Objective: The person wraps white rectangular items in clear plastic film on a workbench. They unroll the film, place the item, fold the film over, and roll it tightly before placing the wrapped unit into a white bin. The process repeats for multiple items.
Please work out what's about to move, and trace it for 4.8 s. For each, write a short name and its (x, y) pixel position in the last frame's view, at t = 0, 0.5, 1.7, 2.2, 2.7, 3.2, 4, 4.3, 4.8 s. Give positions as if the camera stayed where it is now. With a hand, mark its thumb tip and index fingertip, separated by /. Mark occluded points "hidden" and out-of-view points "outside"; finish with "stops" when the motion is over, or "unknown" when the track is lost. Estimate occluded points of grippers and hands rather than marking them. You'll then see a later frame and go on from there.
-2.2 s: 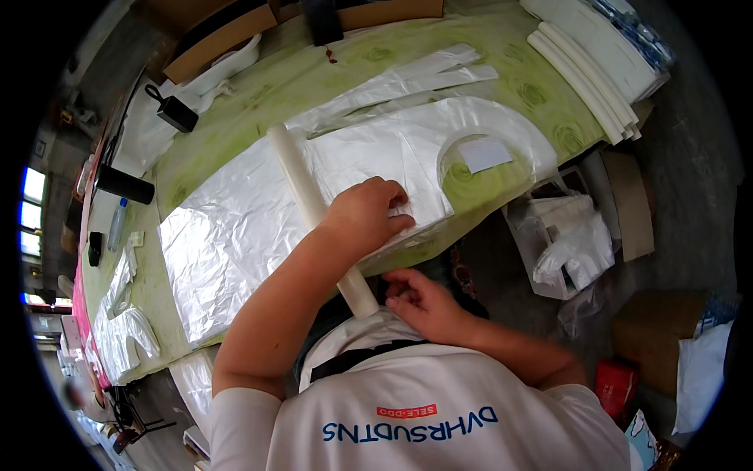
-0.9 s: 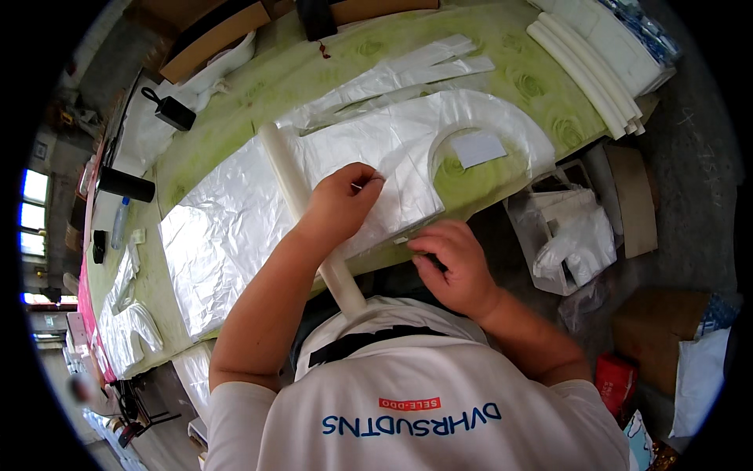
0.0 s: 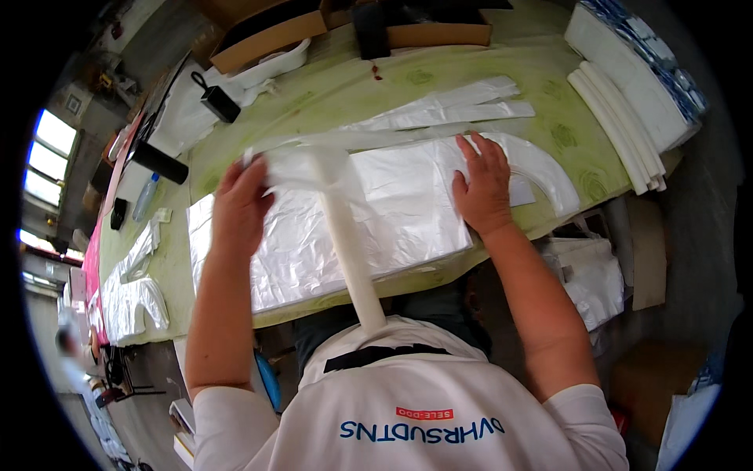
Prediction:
white rolling tube: (345, 241) (345, 241) (297, 240) (296, 237) (294, 242) (277, 250) (210, 275) (199, 276) (199, 286)
thin white plastic apron: (318, 194) (295, 227) (266, 225) (261, 229) (266, 232) (240, 232) (203, 247) (197, 259) (193, 269)
left hand: (256, 168)/(260, 161) (267, 224)/(258, 203) (315, 268)/(315, 239) (313, 270)/(314, 243) (308, 263)/(307, 234) (281, 269)/(292, 250) (237, 288)/(216, 255) (213, 297)/(191, 270) (202, 296)/(189, 268)
right hand: (462, 173)/(461, 139) (465, 171)/(461, 146) (318, 194)/(324, 166) (559, 127)/(586, 110) (371, 192)/(376, 155) (298, 302)/(287, 294) (290, 344)/(281, 339) (295, 344)/(287, 339) (296, 334)/(285, 326)

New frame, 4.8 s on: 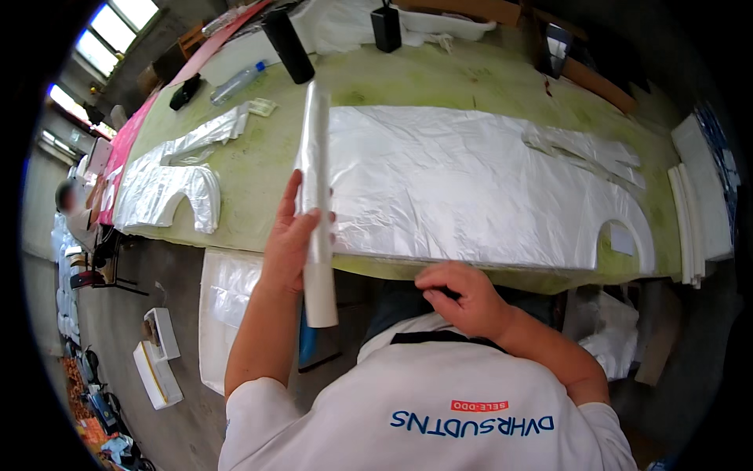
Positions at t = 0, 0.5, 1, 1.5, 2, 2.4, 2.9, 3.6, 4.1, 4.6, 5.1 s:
white rolling tube: (315, 200) (442, 201) (491, 218) (488, 226) (485, 229) (526, 315) (559, 273) (530, 153) (533, 166) stops
thin white plastic apron: (314, 177) (439, 183) (484, 200) (480, 207) (474, 212) (468, 204) (470, 193) (469, 217) (468, 200) (467, 206) (472, 212)
left hand: (316, 214)/(301, 174) (461, 234)/(418, 174) (453, 160)/(420, 118) (450, 144)/(444, 139) (435, 130)/(433, 134) (431, 131)/(423, 124) (466, 275)/(492, 218) (446, 282)/(485, 270) (451, 243)/(435, 177) (474, 246)/(485, 189) (467, 272)/(482, 207)
right hand: (431, 297)/(425, 285) (463, 246)/(456, 236) (506, 281)/(507, 260) (510, 296)/(512, 272) (506, 304)/(511, 278) (555, 401)/(560, 381) (584, 346)/(593, 318) (554, 202)/(558, 171) (471, 221)/(472, 215) (468, 210)/(473, 212) (477, 245)/(486, 222)

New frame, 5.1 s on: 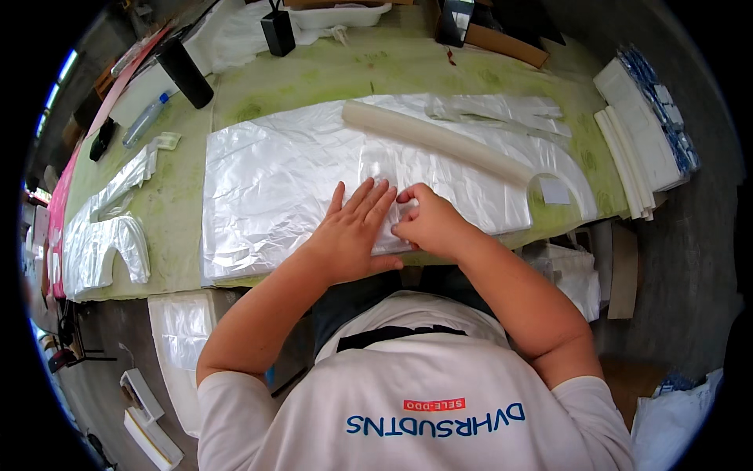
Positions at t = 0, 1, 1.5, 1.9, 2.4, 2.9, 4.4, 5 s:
white rolling tube: (441, 139) (441, 139) (441, 139) (441, 139) (441, 139) (441, 139) (450, 166) (437, 202)
thin white plastic apron: (386, 200) (397, 211) (403, 218) (393, 227) (389, 301) (353, 302) hidden hidden
left hand: (394, 261)/(394, 192) (378, 229)/(371, 204) (410, 252)/(406, 198) (380, 277)/(380, 269) (367, 280)/(371, 274) (334, 314)/(335, 306) (290, 278)/(287, 253) (457, 232)/(469, 203)
right hand: (398, 232)/(403, 206) (413, 229)/(421, 227) (412, 222)/(414, 193) (413, 242)/(404, 209) (402, 281)/(400, 268) (403, 276)/(401, 270) (496, 246)/(498, 212) (449, 306)/(452, 264)

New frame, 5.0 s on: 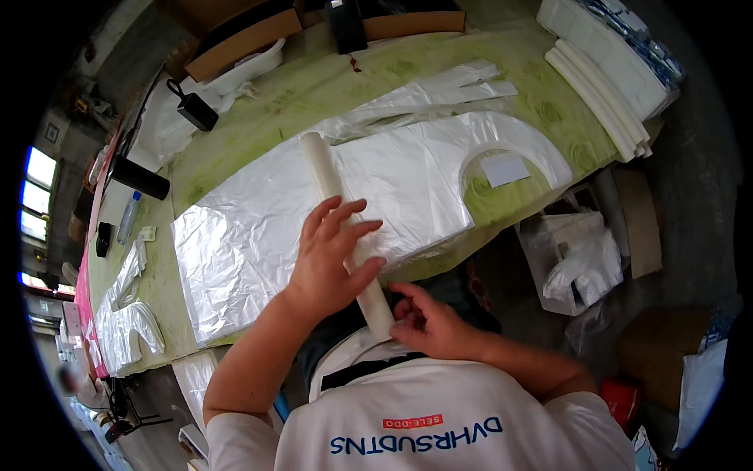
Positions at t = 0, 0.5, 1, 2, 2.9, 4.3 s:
white rolling tube: (347, 235) (337, 235) (337, 235) (337, 235) (305, 254) (300, 255)
thin white plastic apron: (374, 194) (385, 173) (405, 183) (278, 236) (258, 234) (262, 235)
left hand: (375, 260)/(377, 227) (421, 211)/(413, 204) (407, 194)/(400, 194) (211, 250)/(198, 240) (299, 240)/(297, 219) (309, 257)/(306, 227)
right hand: (393, 334)/(392, 289) (430, 309)/(429, 287) (438, 165)/(439, 136) (484, 126)/(495, 109) (336, 248)/(318, 230) (301, 175)/(300, 129)

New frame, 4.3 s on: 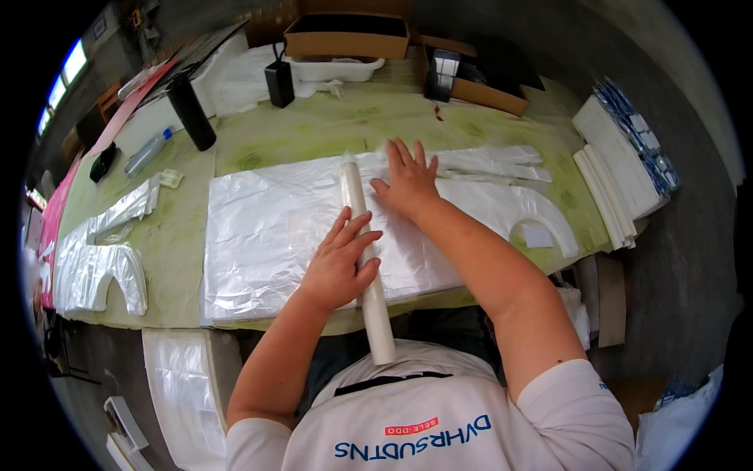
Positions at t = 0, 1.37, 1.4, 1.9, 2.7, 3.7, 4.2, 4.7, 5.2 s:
white rolling tube: (367, 259) (252, 276) (242, 276) (195, 285) (343, 291) (376, 259) (432, 238) (421, 263) (416, 265)
thin white plastic apron: (318, 230) (249, 244) (239, 246) (189, 260) (339, 273) (367, 242) (427, 222) (411, 244) (404, 245)
left hand: (372, 264)/(378, 236) (259, 297)/(249, 258) (246, 293)/(234, 254) (201, 293)/(178, 260) (358, 367)/(322, 316) (401, 334)/(354, 288) (379, 301)/(374, 252) (352, 281)/(358, 267) (228, 237)/(223, 216)
right hand: (373, 188)/(386, 148) (378, 366)/(375, 362) (380, 364)/(377, 360) (392, 356)/(389, 352) (353, 329)/(342, 319) (391, 303)/(377, 305) (456, 290)/(448, 284) (471, 311)/(458, 303) (472, 311)/(457, 301)

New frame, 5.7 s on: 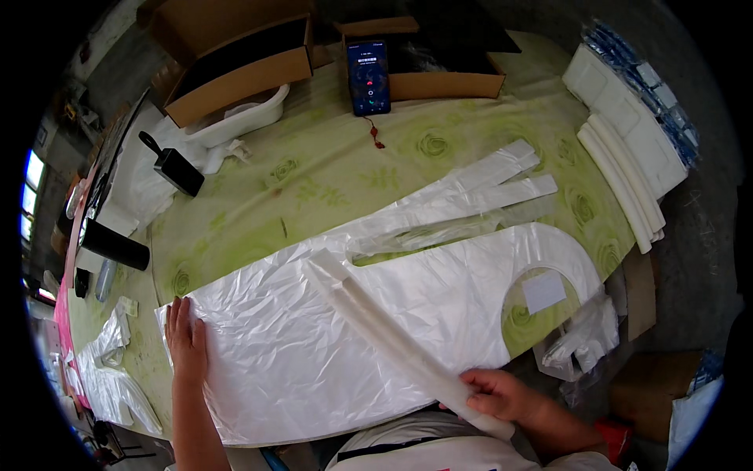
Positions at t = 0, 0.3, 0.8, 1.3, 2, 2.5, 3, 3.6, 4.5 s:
white rolling tube: (400, 351) (406, 353) (384, 386) (391, 389) (394, 395) (389, 386) (424, 395) (500, 403) (389, 358)
thin white plastic apron: (382, 336) (389, 330) (361, 369) (366, 368) (370, 375) (364, 362) (351, 330) (360, 369) (344, 389)
left hand: (197, 324)/(185, 302) (178, 319)/(162, 303) (271, 308)/(262, 277) (268, 302)/(276, 289) (279, 316)/(309, 321) (276, 301)/(284, 297) (275, 278)/(275, 266) (331, 340)/(307, 300) (379, 442)/(360, 387)
right hand: (466, 404)/(449, 387) (462, 404)/(448, 388) (424, 416)/(412, 409) (426, 415)/(415, 410) (425, 419)/(412, 412) (421, 408)/(409, 402) (466, 445)/(465, 417) (539, 450)/(536, 427) (490, 390)/(482, 358)

